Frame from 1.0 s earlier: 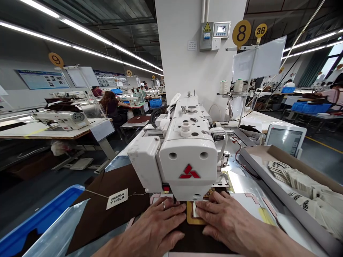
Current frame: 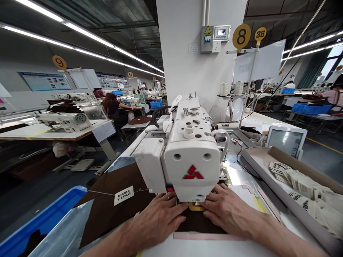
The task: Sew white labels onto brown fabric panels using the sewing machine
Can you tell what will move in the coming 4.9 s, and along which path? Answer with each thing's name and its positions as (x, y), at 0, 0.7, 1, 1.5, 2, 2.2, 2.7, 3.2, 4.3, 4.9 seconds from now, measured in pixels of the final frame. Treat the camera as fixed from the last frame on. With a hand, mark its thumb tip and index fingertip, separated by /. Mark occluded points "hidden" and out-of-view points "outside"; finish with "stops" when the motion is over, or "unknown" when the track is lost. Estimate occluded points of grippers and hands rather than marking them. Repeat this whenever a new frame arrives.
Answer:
brown fabric panel with white label: (197, 218) (190, 226) (183, 231) (184, 232) (192, 228) (194, 230) (195, 230) (196, 230) (194, 227) (193, 227)
left hand: (182, 217)/(190, 207) (171, 224)/(182, 213) (156, 238)/(168, 223) (177, 226)/(185, 218) (181, 234)/(191, 213) (188, 237)/(195, 215) (187, 239)/(197, 212) (185, 239)/(196, 215) (182, 236)/(196, 216) (182, 237)/(198, 214)
right hand: (205, 213)/(201, 211) (204, 223)/(193, 211) (211, 229)/(201, 221) (200, 229)/(195, 216) (198, 231)/(197, 217) (199, 231)/(196, 215) (202, 228)/(196, 218) (207, 230)/(201, 223) (208, 227)/(203, 232) (206, 225)/(203, 230)

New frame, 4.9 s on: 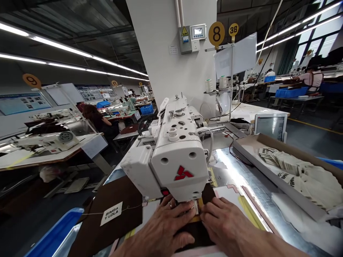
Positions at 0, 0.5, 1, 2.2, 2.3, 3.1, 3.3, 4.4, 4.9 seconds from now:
brown fabric panel with white label: (196, 225) (198, 221) (197, 211) (203, 220) (201, 221) (187, 255) outside stops
left hand: (187, 237)/(198, 211) (186, 225)/(197, 207) (182, 218)/(192, 201) (180, 252)/(188, 235) (183, 246)/(190, 233) outside outside outside outside

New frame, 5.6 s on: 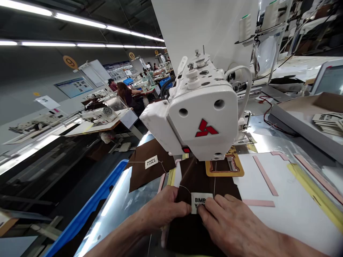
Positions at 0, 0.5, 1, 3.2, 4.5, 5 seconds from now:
brown fabric panel with white label: (200, 204) (200, 205) (201, 203) (162, 157) stops
left hand: (192, 213)/(180, 212) (193, 213)/(184, 214) (197, 203)/(190, 210) unknown
right hand: (209, 222)/(200, 212) (209, 220)/(200, 211) (209, 218)/(200, 211) outside (240, 201)/(240, 200) (229, 195)/(220, 185)

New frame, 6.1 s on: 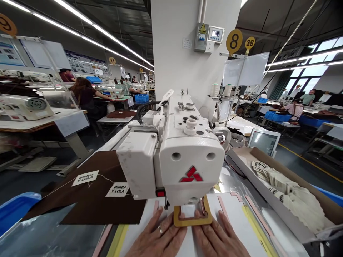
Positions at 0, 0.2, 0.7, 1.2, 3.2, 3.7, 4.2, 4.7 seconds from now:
plain brown fabric panel: hidden hidden hidden hidden outside outside outside (192, 235)
right hand: (197, 254)/(192, 225) (197, 254)/(191, 226) (194, 256)/(187, 223) outside/(193, 217) outside outside/(232, 256) (220, 247)/outside (216, 211)/(220, 218)

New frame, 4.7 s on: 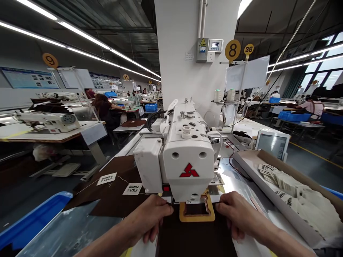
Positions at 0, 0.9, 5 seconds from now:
left hand: (179, 209)/(167, 220) outside/(180, 216) unknown
right hand: (219, 210)/(222, 217) outside/(217, 236) unknown

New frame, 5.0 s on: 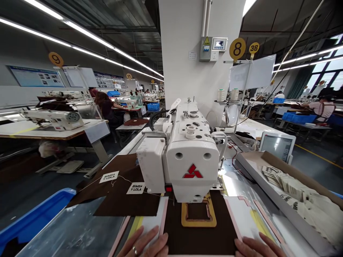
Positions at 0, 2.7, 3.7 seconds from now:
plain brown fabric panel: hidden (206, 224) (208, 231)
white printed brand label: hidden outside (202, 209)

